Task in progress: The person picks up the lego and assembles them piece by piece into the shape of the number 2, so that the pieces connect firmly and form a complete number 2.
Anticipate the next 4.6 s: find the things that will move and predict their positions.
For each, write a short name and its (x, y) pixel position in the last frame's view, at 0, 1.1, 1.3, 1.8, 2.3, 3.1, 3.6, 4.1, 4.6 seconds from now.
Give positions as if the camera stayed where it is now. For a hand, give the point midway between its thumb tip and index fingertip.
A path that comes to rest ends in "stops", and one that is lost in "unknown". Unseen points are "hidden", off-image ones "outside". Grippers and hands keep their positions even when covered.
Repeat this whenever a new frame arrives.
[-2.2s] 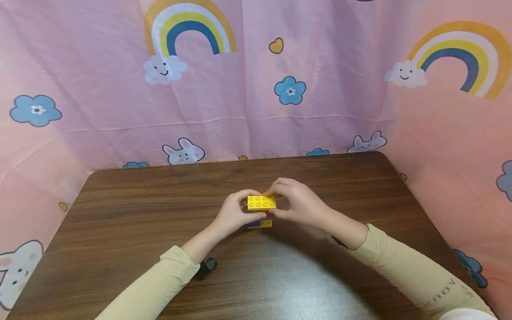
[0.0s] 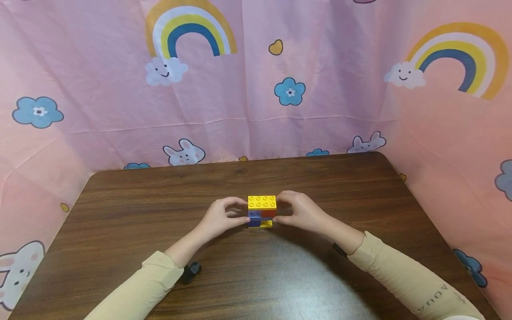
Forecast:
multicolored lego number 2: (261, 212) (261, 206) (261, 205) (260, 201) stops
left hand: (241, 212) (240, 205) (240, 203) (240, 200) (241, 196) stops
right hand: (264, 212) (264, 206) (264, 204) (263, 198) stops

